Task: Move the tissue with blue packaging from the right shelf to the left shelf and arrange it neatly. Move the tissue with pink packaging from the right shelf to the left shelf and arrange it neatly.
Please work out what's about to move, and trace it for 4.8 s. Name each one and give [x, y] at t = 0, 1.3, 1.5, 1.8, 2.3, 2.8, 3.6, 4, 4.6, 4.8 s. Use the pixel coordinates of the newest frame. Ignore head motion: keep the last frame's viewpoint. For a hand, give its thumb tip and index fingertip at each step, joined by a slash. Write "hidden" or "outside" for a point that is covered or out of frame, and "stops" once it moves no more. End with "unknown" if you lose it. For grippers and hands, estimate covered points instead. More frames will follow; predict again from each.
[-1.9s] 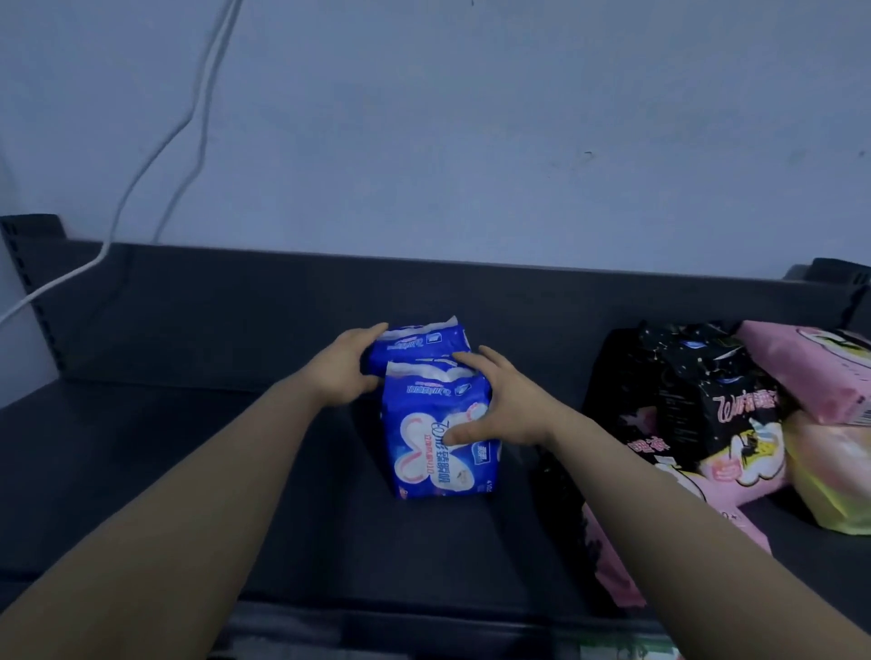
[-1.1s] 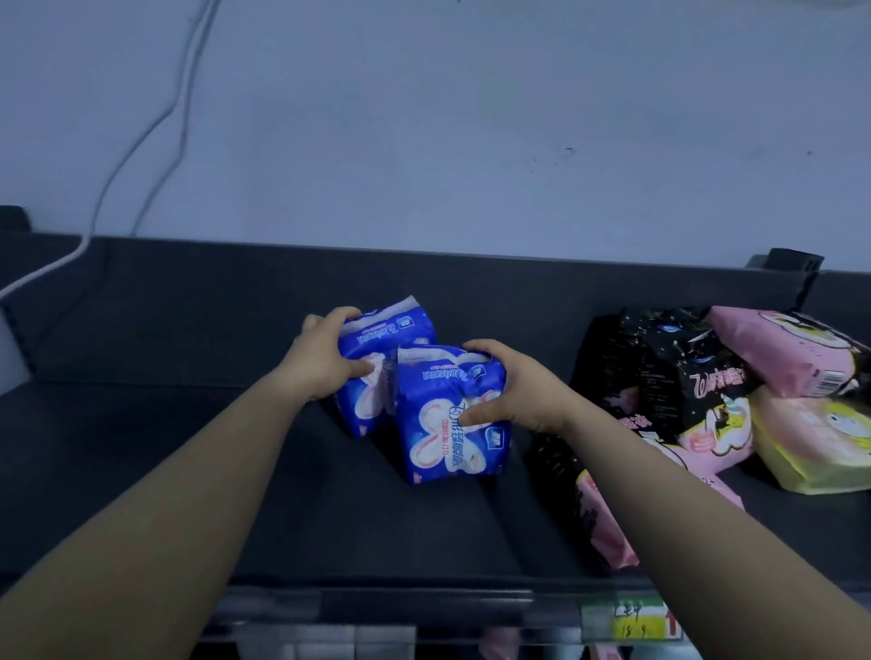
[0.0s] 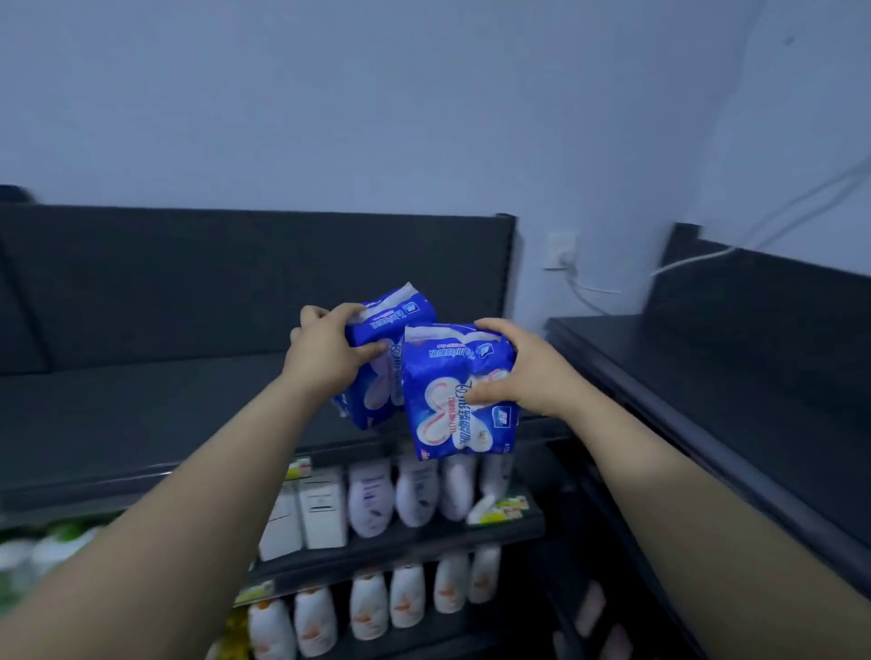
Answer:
blue tissue pack: [381, 354] outside outside outside outside outside hidden hidden hidden hidden
blue tissue pack: [459, 389] outside outside outside outside outside hidden hidden hidden hidden
left hand: [385, 337]/[363, 305] outside outside outside outside outside [343, 535]/[360, 482] outside/[737, 629] outside outside
right hand: [470, 403]/[474, 328] outside outside outside outside outside [419, 608]/[473, 548] outside unknown

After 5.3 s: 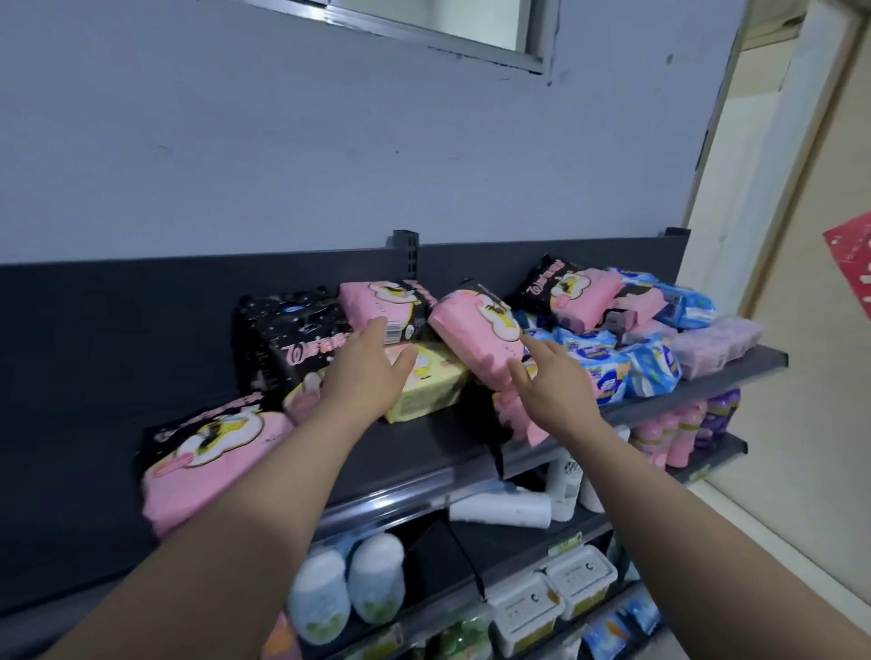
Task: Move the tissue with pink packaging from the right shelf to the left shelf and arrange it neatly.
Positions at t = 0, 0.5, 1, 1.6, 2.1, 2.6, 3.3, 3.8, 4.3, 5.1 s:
pink and black tissue pack: [479, 333] [487, 335] [489, 359] [512, 367] [499, 349] [247, 358] [157, 388] [12, 388] hidden hidden
pink and black tissue pack: [514, 412] [514, 412] [549, 406] [555, 416] [540, 415] [318, 434] [237, 438] [141, 449] outside hidden
pink and black tissue pack: [211, 456] [211, 456] [211, 456] [211, 456] [211, 456] [211, 456] [201, 500] hidden hidden hidden
left hand: [413, 346]/[384, 325] [474, 319]/[442, 307] [478, 359]/[455, 355] [494, 388]/[489, 379] [468, 371]/[458, 355] [219, 385]/[212, 375] [137, 412]/[144, 433] outside unknown
right hand: [514, 361]/[523, 337] [513, 343]/[500, 324] [562, 368]/[565, 382] [575, 350]/[556, 372] [553, 323]/[553, 353] [335, 331]/[349, 353] [237, 405]/[269, 411] [127, 389]/[168, 383] unknown

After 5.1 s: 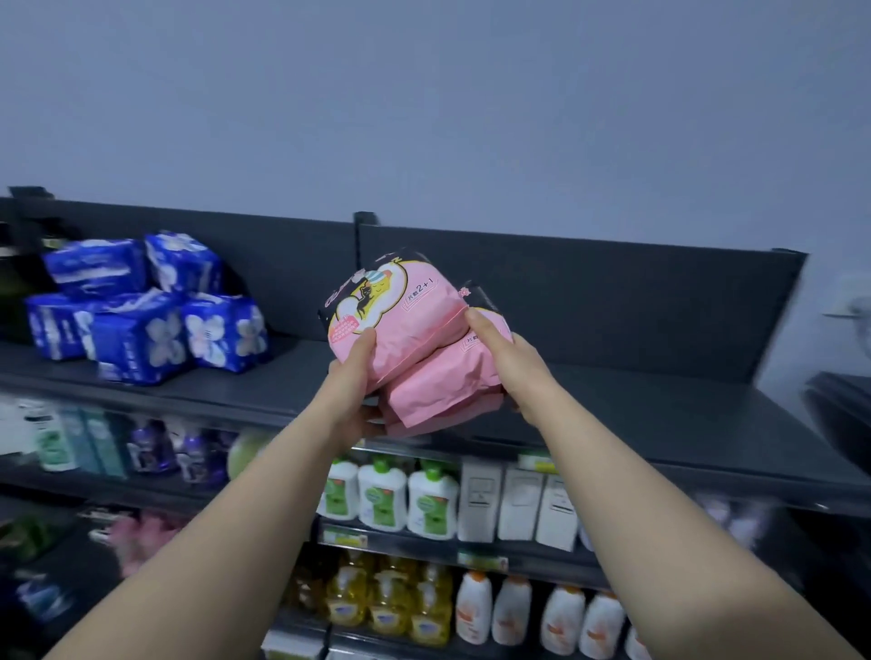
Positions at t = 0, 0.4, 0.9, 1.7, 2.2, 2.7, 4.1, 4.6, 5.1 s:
pink and black tissue pack: [393, 316] [313, 318] [311, 315] [313, 311] [320, 306] [320, 306] hidden hidden hidden
pink and black tissue pack: [446, 374] [330, 349] [323, 334] [323, 325] [317, 320] [317, 320] hidden hidden hidden
pink and black tissue pack: [449, 415] [327, 386] [323, 363] [318, 351] [303, 343] [303, 343] hidden hidden hidden
left hand: [378, 329]/[379, 357] [275, 314]/[284, 344] [288, 315]/[287, 335] [282, 311]/[289, 341] [305, 345]/[300, 345] [468, 412]/[467, 398] unknown
right hand: [471, 306]/[483, 329] [344, 298]/[369, 323] [335, 296]/[352, 320] [336, 301]/[370, 306] [334, 340]/[369, 320] [511, 442]/[551, 413] unknown

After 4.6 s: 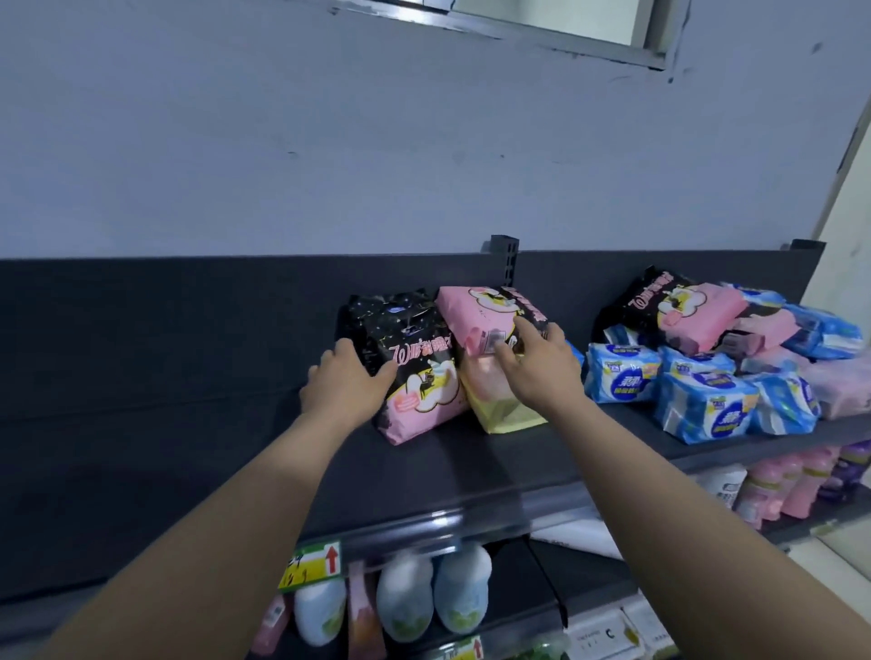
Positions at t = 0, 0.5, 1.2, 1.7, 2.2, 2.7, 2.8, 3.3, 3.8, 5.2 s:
pink and black tissue pack: [490, 317] [486, 317] [446, 339] [428, 342] [375, 351] [311, 367] [304, 371] [279, 371] [25, 580] hidden
bunch of black and pink tissue packs: [408, 365] [411, 363] [392, 376] [385, 378] [342, 394] [273, 419] [264, 425] [238, 443] outside hidden
left hand: [392, 359]/[352, 353] [397, 355]/[358, 333] [375, 318]/[340, 329] [365, 317]/[362, 333] [316, 339]/[309, 338] [241, 358]/[236, 351] [237, 363]/[238, 360] [187, 374]/[187, 371] outside unknown
right hand: [500, 342]/[517, 320] [486, 316]/[521, 289] [441, 357]/[489, 305] [427, 358]/[474, 312] [366, 369]/[403, 334] [322, 394]/[339, 355] [317, 396]/[334, 355] [292, 395]/[297, 345] [71, 580]/[64, 462] unknown

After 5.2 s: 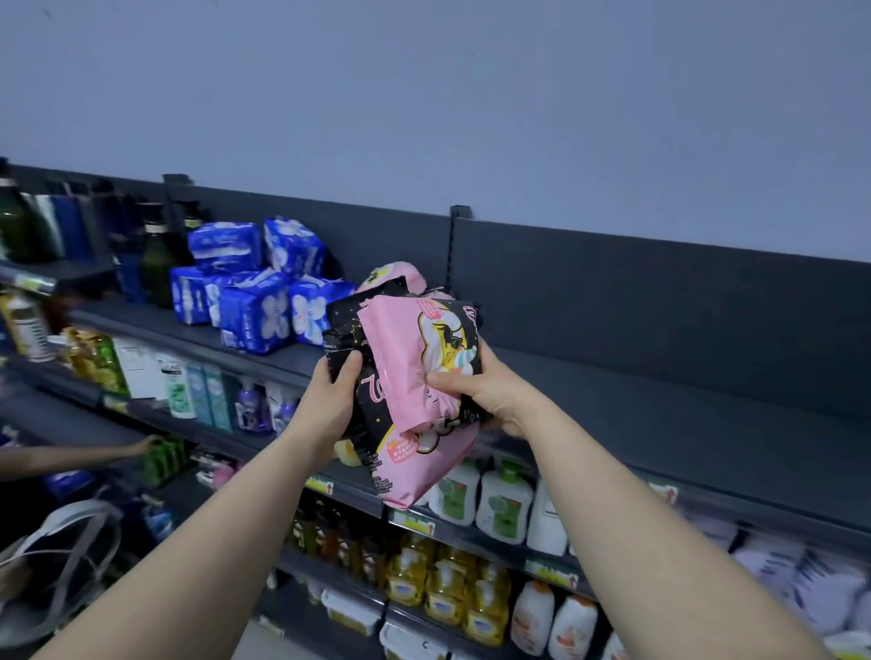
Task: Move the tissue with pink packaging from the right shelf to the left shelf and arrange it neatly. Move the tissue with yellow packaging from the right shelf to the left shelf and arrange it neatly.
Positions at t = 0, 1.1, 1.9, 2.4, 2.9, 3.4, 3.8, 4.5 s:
pink and black tissue pack: [419, 357] [383, 309] [375, 308] [365, 306] [371, 308] hidden hidden hidden
bunch of black and pink tissue packs: [385, 415] [361, 350] [344, 337] [338, 338] [327, 329] hidden hidden hidden
left hand: [357, 350]/[357, 356] [339, 322]/[311, 330] [359, 348]/[306, 319] [341, 328]/[336, 304] [469, 374]/[473, 352] [857, 578]/[855, 543] outside unknown
right hand: [426, 384]/[444, 338] [383, 322]/[426, 294] [378, 323]/[413, 303] [394, 328]/[408, 311] [517, 390]/[541, 369] outside unknown

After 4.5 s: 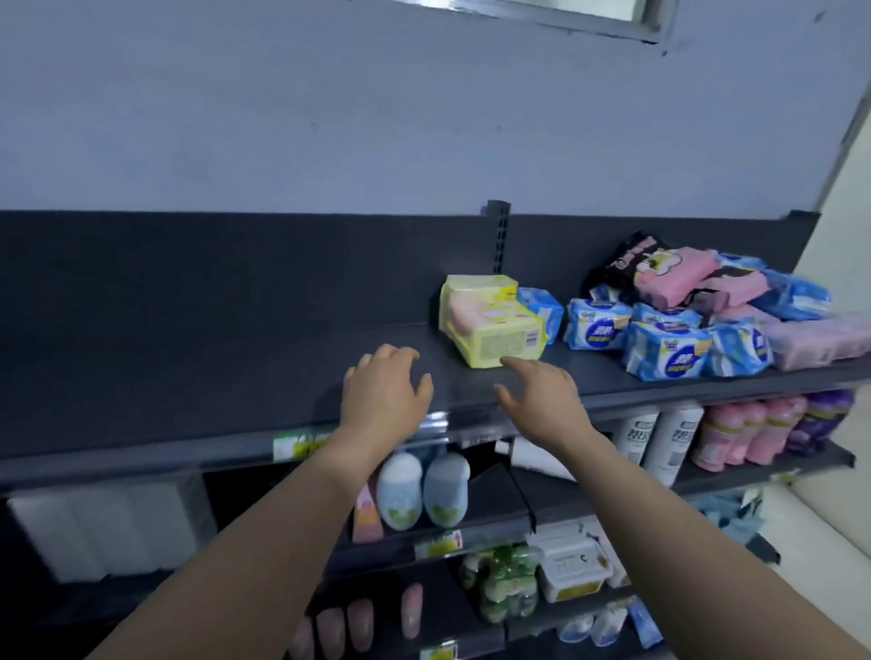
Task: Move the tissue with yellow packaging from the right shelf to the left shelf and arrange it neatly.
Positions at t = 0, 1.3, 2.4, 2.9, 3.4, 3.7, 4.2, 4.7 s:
pair of yellow tissue packs: [490, 321] [489, 315] [493, 317] [492, 315] [446, 308] [365, 314] [121, 397] hidden
left hand: [425, 370]/[414, 352] [469, 299]/[448, 297] [465, 289]/[454, 290] [484, 284]/[460, 285] [429, 280]/[397, 272] [350, 288]/[307, 278] [66, 377]/outside unknown
right hand: [497, 384]/[501, 359] [499, 311]/[523, 286] [508, 335]/[524, 288] [506, 328]/[528, 285] [464, 322]/[487, 278] [397, 329]/[400, 283] [194, 402]/[158, 335] unknown

